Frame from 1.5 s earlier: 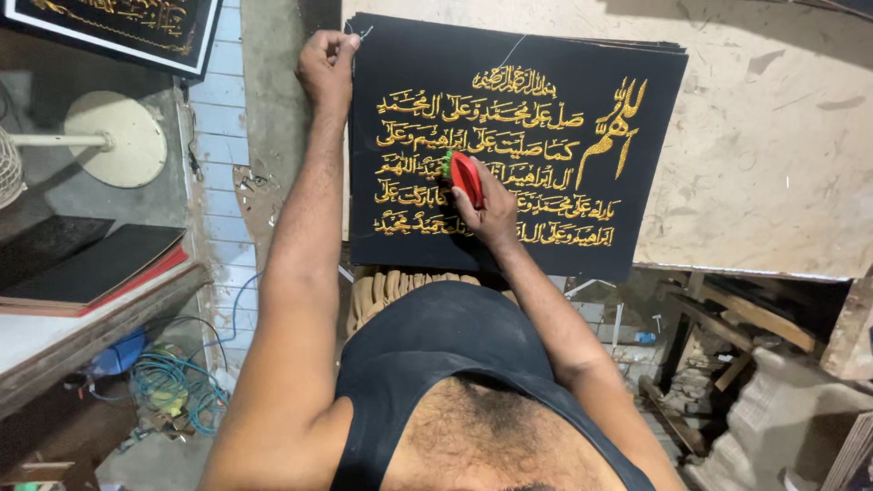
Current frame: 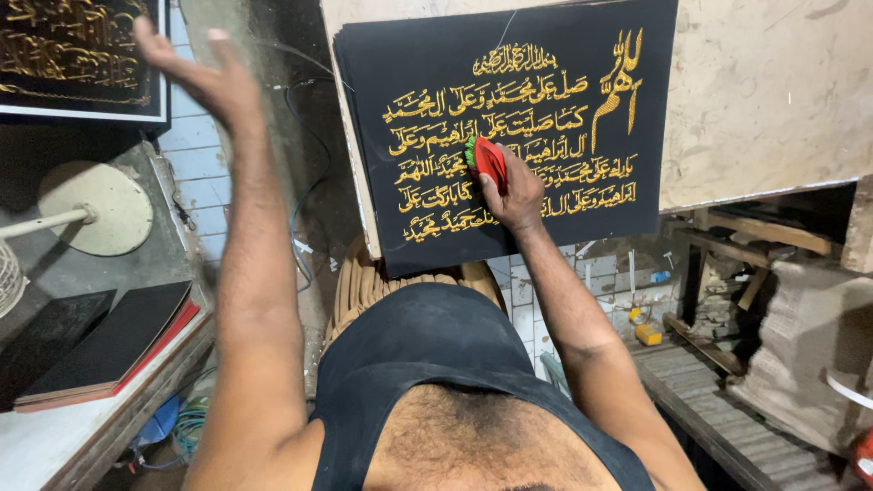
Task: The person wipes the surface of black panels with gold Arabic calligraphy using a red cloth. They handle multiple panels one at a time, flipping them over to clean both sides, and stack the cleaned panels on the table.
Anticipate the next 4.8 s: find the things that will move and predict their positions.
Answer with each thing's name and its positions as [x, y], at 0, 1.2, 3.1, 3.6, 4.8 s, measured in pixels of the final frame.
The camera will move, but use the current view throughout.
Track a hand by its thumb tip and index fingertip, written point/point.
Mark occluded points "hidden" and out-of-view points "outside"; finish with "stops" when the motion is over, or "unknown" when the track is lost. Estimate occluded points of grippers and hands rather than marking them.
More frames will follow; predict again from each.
red hand brush: [488, 162] [489, 163] [482, 165] [468, 140] [733, 74]
left hand: [212, 41]/[146, 21] [392, 68]/[381, 40] unknown
right hand: [483, 172]/[500, 145] [485, 170]/[501, 146] [487, 173]/[506, 150] [469, 150]/[487, 120] [742, 76]/[770, 52]

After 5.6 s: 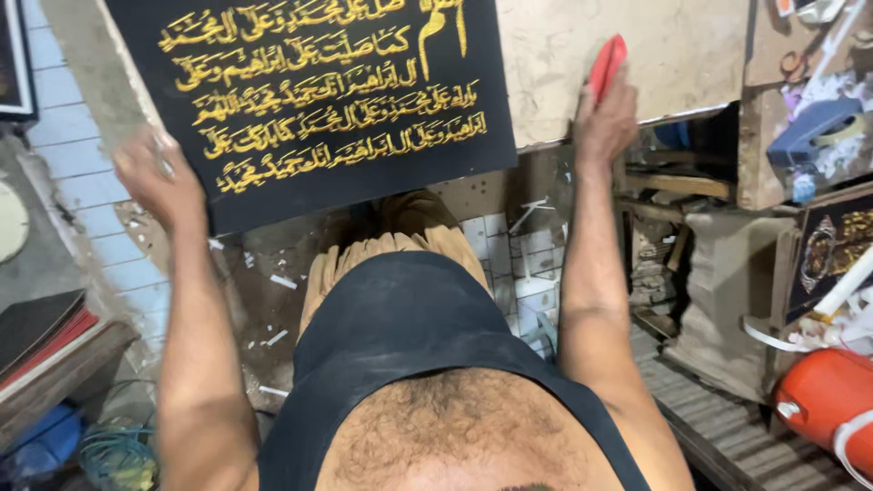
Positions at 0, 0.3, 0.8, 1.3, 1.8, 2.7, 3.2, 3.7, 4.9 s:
red hand brush: [607, 65] [554, 27] [554, 27] [554, 27] [554, 27] [560, 78] [410, 78] [476, 121] outside
black panel with gold calligraphy: [321, 82] [327, 75] [308, 78] outside outside stops
left hand: [170, 144]/[147, 130] [220, 232]/[201, 220] [155, 250]/[172, 245] [208, 188]/[227, 172] [150, 309]/[170, 280] [202, 166]/[172, 157] [184, 153]/[157, 127] stops
right hand: [584, 89]/[627, 63] [498, 158]/[524, 142] [523, 138]/[528, 141] [729, 41]/[708, 21] [609, 10]/outside [542, 93]/[570, 62] [392, 86]/[398, 72] [449, 116]/[460, 107] outside

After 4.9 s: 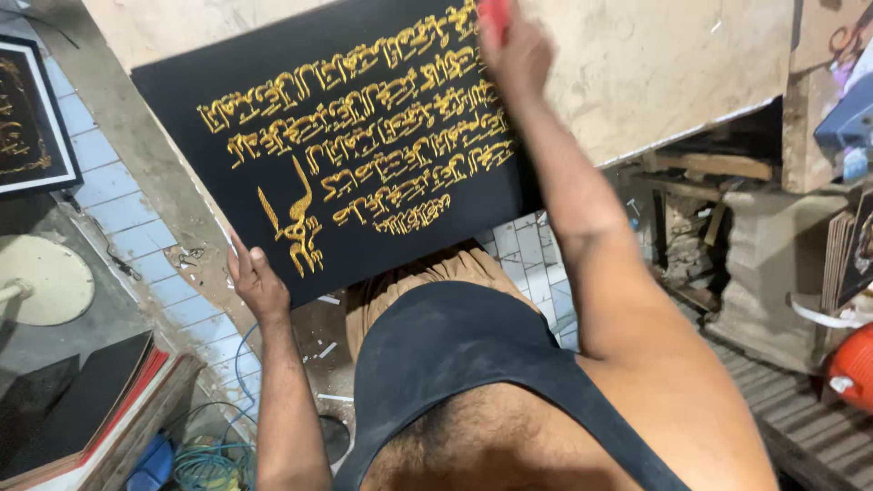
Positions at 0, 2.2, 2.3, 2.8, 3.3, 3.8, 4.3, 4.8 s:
red hand brush: [492, 19] hidden [229, 242] [252, 245] [237, 213] outside [466, 73] [419, 199]
left hand: [255, 249]/[232, 231] [234, 261]/[239, 237] [240, 256]/[239, 236] [249, 246]/[236, 229] [225, 219]/[190, 193] [233, 170]/[195, 147] [232, 170]/[192, 141] [232, 166]/[191, 140]

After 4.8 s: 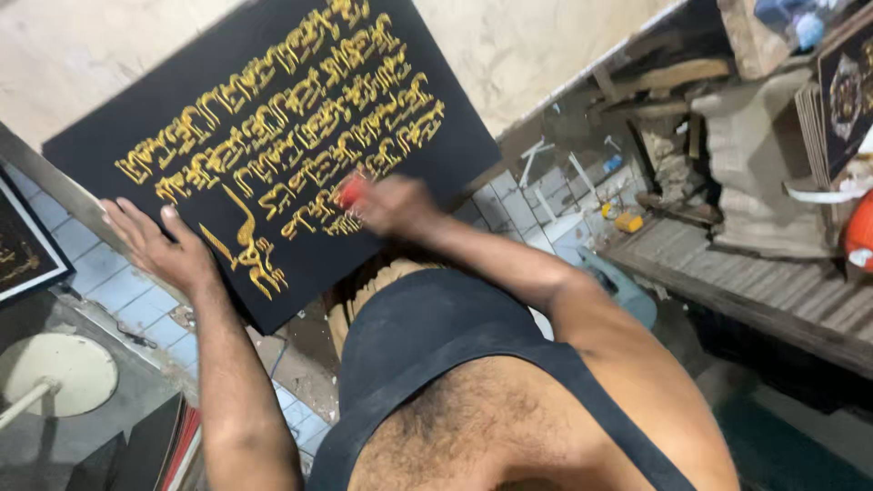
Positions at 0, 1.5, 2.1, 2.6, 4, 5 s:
red hand brush: [355, 192] [519, 231] [576, 246] [634, 115] [176, 224] [284, 197]
black panel with gold calligraphy: [280, 143] [270, 168] outside hidden hidden hidden
left hand: [167, 212]/[118, 198] [205, 342]/[171, 330] outside [203, 260]/[173, 269] [189, 259]/[171, 260] [190, 258]/[174, 260]
right hand: [373, 188]/[371, 172] [510, 238]/[526, 226] [563, 245]/[577, 237] [615, 115]/[646, 97] [213, 216]/[182, 186] [311, 205]/[310, 195]

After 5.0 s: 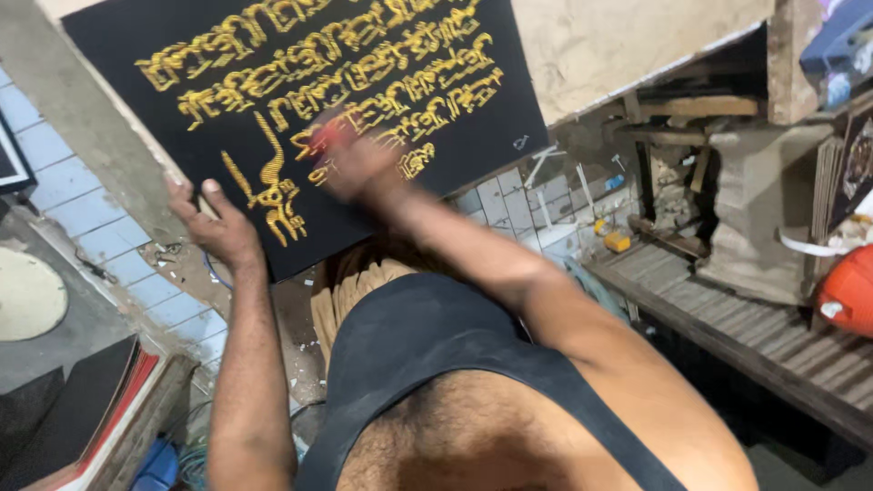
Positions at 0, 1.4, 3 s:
red hand brush: [326, 138] [608, 196] outside
black panel with gold calligraphy: [321, 95] [347, 82] hidden
left hand: [207, 185]/[188, 183] [243, 179]/[211, 171] [487, 146]/[413, 132]
right hand: [352, 153]/[354, 142] [600, 193]/[636, 179] outside

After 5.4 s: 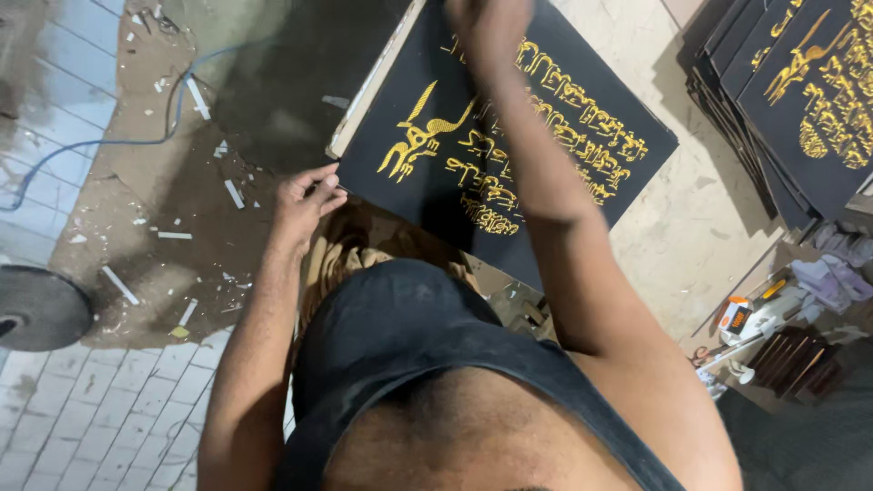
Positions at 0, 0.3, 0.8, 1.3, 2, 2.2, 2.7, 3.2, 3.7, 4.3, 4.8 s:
red hand brush: hidden [344, 226] [572, 275] [539, 387] [520, 384] [506, 398] [624, 290] [578, 172] [586, 373] [687, 388] [673, 334]
black panel with gold calligraphy: [505, 136] [505, 136] [503, 132] [620, 205] [778, 134] hidden hidden hidden hidden hidden hidden
left hand: [334, 176]/[336, 164] [330, 175]/[332, 162] [315, 161]/[311, 143] [465, 198]/[443, 188] [683, 132]/[664, 89] [546, 123]/[540, 90] [418, 67]/[418, 26] [424, 67]/[424, 28] [531, 141]/[543, 110] [674, 404]/[713, 359] [674, 329]/[681, 326]

